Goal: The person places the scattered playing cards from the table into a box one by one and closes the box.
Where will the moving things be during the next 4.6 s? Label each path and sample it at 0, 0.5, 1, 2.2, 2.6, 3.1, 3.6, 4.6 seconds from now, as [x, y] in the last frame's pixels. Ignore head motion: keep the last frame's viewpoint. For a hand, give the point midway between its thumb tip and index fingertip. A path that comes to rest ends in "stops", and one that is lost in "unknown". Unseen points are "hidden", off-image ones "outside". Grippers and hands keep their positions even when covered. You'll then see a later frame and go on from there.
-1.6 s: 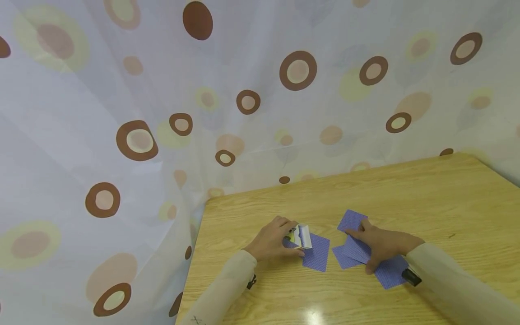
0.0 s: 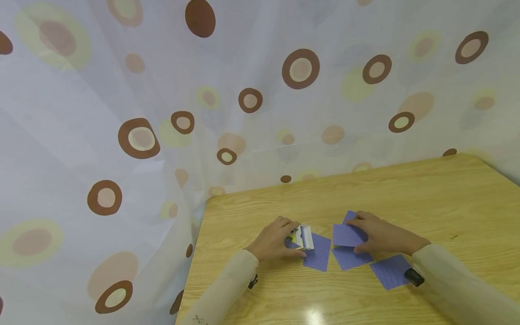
blue-backed playing card: [348, 236] [344, 235] [336, 232] [327, 239] [326, 239] [324, 240] [321, 240] [317, 238]
right hand: [351, 233] [347, 233] [340, 231] [332, 238] [330, 238] [327, 239] [324, 238] [315, 234]

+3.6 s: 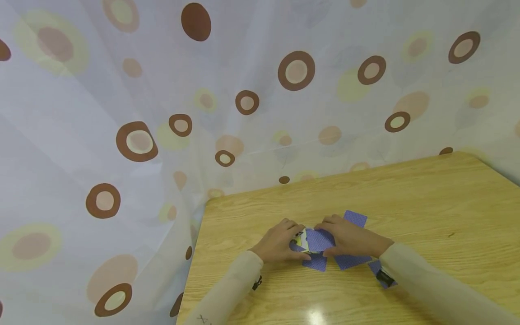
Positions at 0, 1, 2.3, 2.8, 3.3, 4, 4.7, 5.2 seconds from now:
blue-backed playing card: [354, 220] [354, 220] [350, 224] [352, 223] [352, 224] [365, 228] stops
left hand: [312, 239] [313, 238] [302, 239] stops
right hand: [322, 238] [313, 233] [345, 223] [350, 219] [352, 221] [366, 227] [362, 226] [363, 230]

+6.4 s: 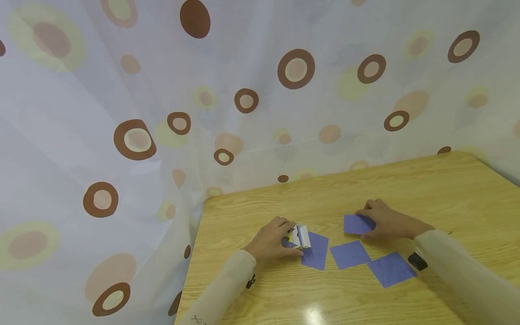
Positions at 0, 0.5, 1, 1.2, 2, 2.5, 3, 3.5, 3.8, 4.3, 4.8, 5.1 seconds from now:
blue-backed playing card: [358, 225] [358, 227] [355, 228] [353, 228] [347, 228] [343, 229] [339, 229] [333, 229] [331, 228] [324, 227] [323, 232] [324, 234]
right hand: [358, 224] [359, 226] [357, 227] [356, 227] [349, 228] [345, 229] [341, 229] [336, 228] [333, 227] [327, 228] [325, 232] [326, 233]

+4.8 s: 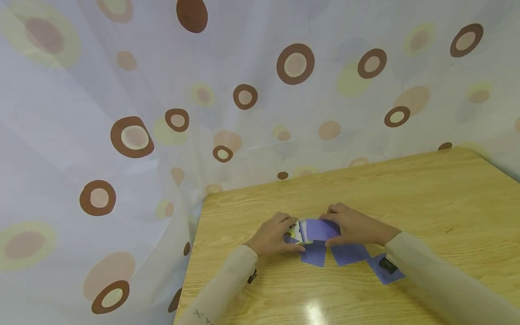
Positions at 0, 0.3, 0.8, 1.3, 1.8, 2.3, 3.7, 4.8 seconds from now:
right hand: [325, 229] [326, 230] [323, 230] [320, 229] [313, 227] [311, 228] [318, 228] [350, 244]

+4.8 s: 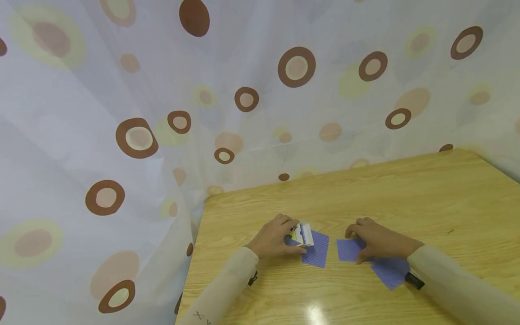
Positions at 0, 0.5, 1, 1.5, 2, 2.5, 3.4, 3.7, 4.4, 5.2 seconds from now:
blue-backed playing card: [352, 250] [354, 251] [356, 248] [360, 250] [365, 252] [370, 254] stops
blue-backed playing card: [316, 249] [316, 249] [316, 249] [315, 251] [324, 254] [329, 254] [334, 254] [335, 252] [338, 250] [338, 238]
right hand: [352, 247] [359, 249] [344, 243] [320, 246] [330, 249] [327, 253] [341, 251] [338, 248] [341, 249] [340, 236]

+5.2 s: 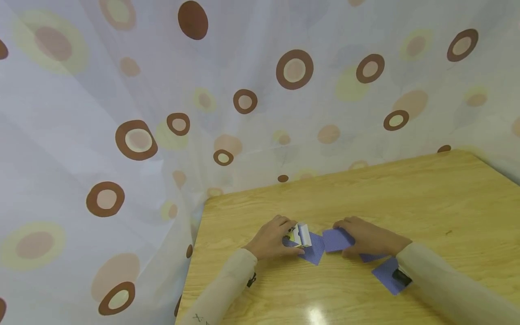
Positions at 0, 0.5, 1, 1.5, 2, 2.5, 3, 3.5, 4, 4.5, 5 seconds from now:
blue-backed playing card: [337, 240] [336, 236] [334, 234] [332, 231] [328, 229] [322, 230] [318, 235] [319, 234] [317, 234] stops
right hand: [339, 237] [338, 233] [337, 231] [335, 228] [332, 226] [326, 227] [323, 231] [324, 231] [322, 230] [321, 231] [316, 233]

